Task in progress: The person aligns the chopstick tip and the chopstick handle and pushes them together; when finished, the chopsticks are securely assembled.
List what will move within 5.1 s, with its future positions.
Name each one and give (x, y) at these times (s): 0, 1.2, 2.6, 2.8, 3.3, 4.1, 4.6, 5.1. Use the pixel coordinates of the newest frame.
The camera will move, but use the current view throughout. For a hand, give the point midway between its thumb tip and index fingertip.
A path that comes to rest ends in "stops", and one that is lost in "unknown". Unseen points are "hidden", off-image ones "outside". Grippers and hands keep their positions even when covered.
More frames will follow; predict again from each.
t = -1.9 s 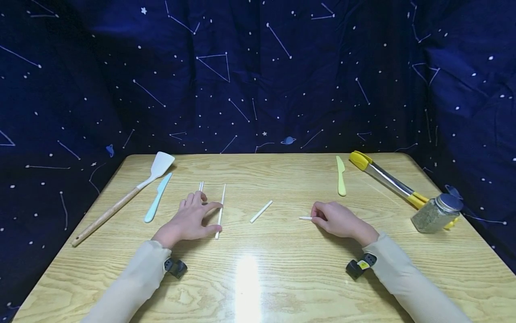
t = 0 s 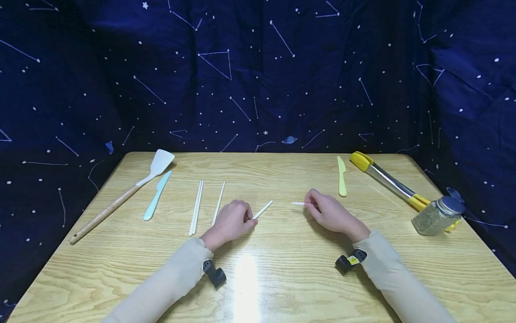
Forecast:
white chopstick handle: (261, 211) (270, 206) (273, 212) (273, 213) (273, 212) (274, 212) (279, 223) (277, 243)
white chopstick tip: (303, 205) (300, 199) (302, 208) (302, 209) (301, 207) (308, 203) (305, 192) (287, 204)
left hand: (259, 220) (263, 213) (264, 216) (264, 217) (264, 218) (265, 218) (278, 230) (288, 222)
right hand: (310, 205) (303, 200) (303, 210) (302, 210) (299, 208) (308, 204) (311, 186) (292, 195)

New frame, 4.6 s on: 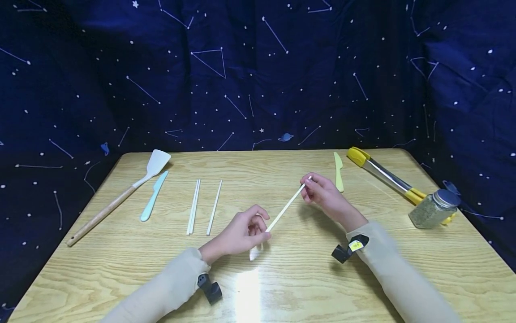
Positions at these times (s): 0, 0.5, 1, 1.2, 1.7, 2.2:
white chopstick handle: (276, 221) (274, 241) (273, 242) (272, 242) (251, 232) (243, 233)
white chopstick tip: (301, 189) (283, 201) (281, 203) (279, 203) (256, 195) (252, 203)
left hand: (275, 228) (285, 219) (284, 222) (282, 223) (261, 215) (254, 219)
right hand: (307, 182) (289, 192) (284, 192) (283, 191) (304, 182) (332, 174)

